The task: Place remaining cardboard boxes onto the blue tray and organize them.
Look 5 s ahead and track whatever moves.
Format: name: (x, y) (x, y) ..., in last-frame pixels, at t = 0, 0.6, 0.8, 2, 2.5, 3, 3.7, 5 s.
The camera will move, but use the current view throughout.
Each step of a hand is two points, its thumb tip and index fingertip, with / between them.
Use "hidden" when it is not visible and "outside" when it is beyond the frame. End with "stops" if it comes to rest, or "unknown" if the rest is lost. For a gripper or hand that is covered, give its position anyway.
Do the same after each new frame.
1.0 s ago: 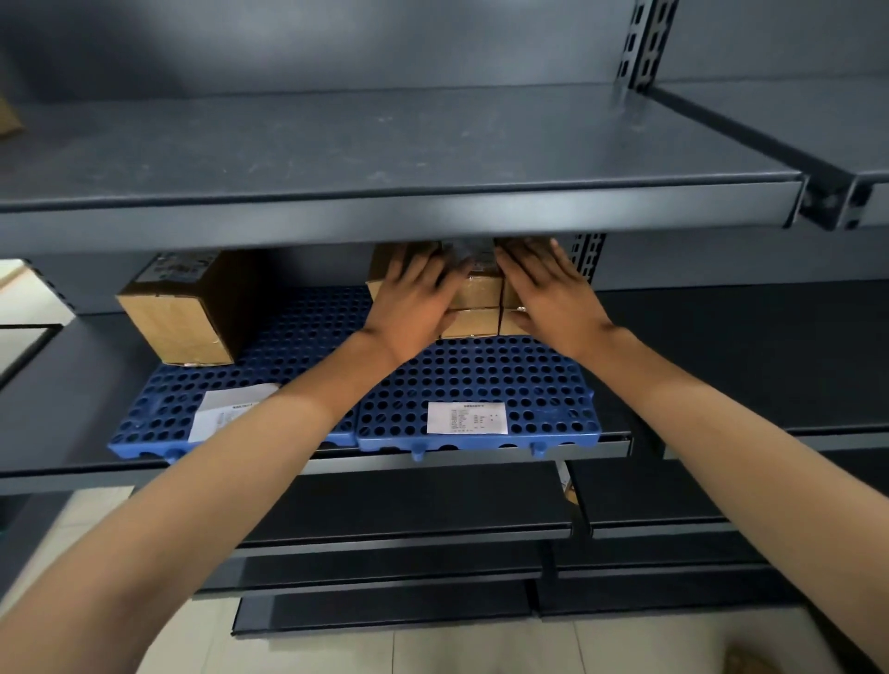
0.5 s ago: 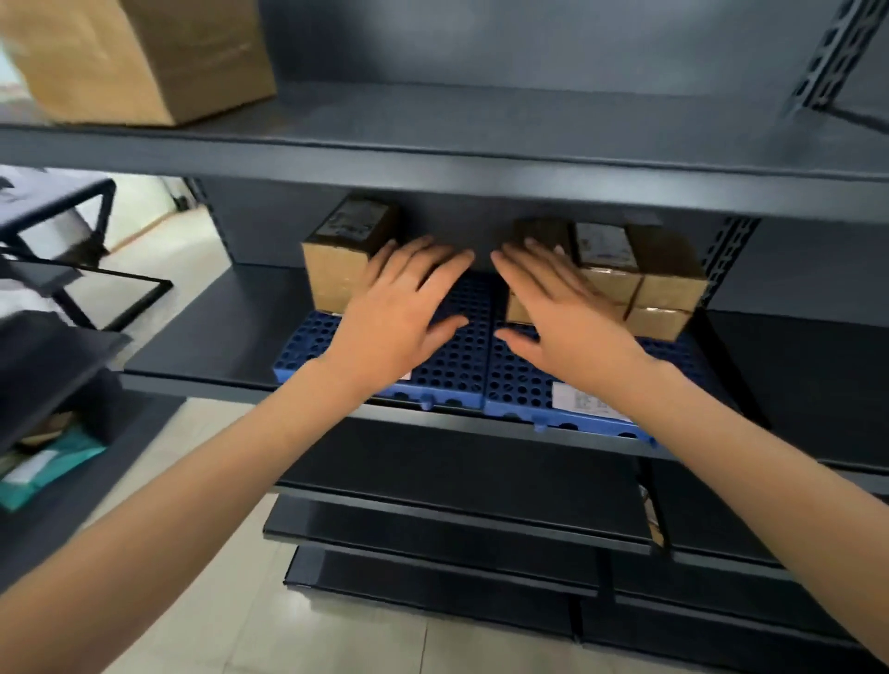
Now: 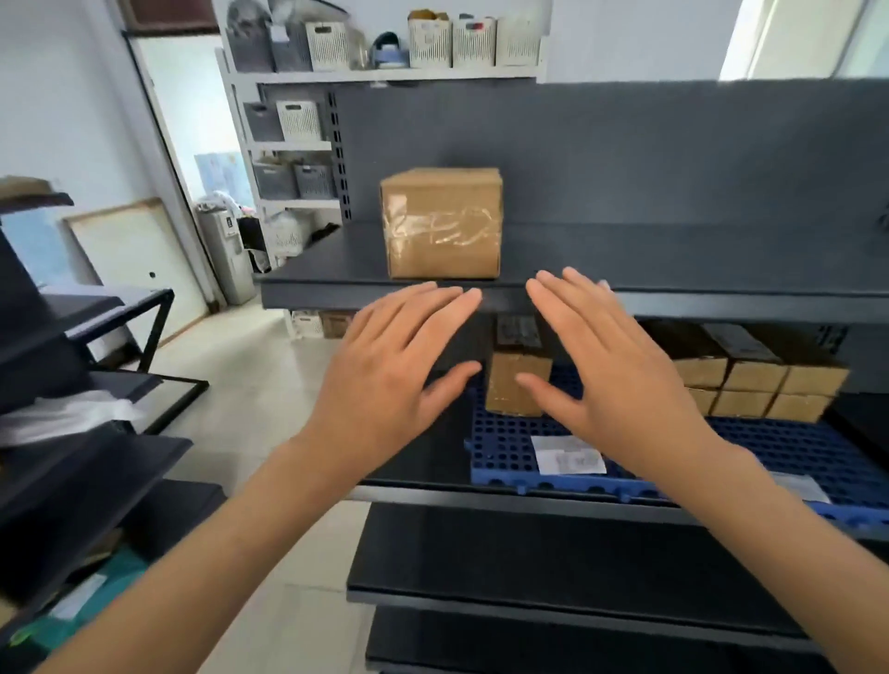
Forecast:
taped cardboard box with label and handwriting: (443, 224) (463, 223) (470, 204) (614, 382) (589, 373) stops
left hand: (474, 357)/(467, 290) (439, 249)/(424, 168) (440, 262)/(417, 174) (608, 453)/(680, 404) (590, 387)/(607, 346) (537, 348)/(507, 326) (544, 354)/(522, 335) (534, 380)/(553, 344)
right hand: (521, 374)/(536, 283) (466, 246)/(476, 165) (476, 261)/(485, 167) (620, 462)/(667, 412) (592, 413)/(633, 356) (602, 360)/(604, 348) (607, 356)/(610, 351) (582, 379)/(573, 345)

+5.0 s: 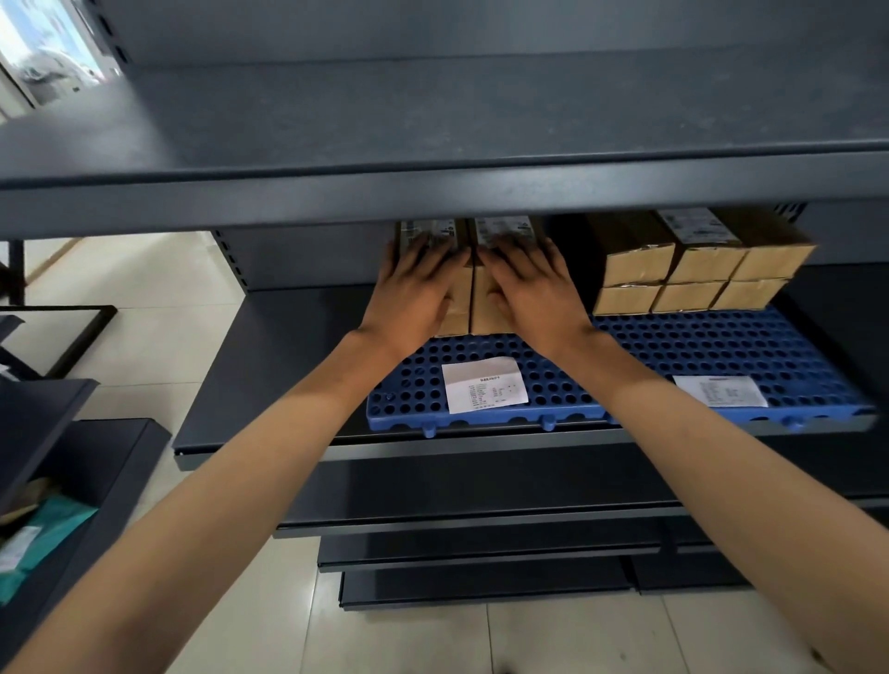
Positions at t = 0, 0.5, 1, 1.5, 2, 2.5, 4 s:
left hand: (439, 298)/(460, 248) (521, 288)/(549, 226) (653, 275)/(664, 209) (649, 276)/(673, 233) (650, 288)/(665, 235) (658, 285)/(691, 219) (685, 287)/(726, 210)
right hand: (499, 291)/(486, 246) (551, 297)/(547, 242) (728, 289)/(722, 229) (725, 275)/(709, 231) (727, 271)/(710, 233) (746, 283)/(740, 219) (749, 284)/(740, 219)

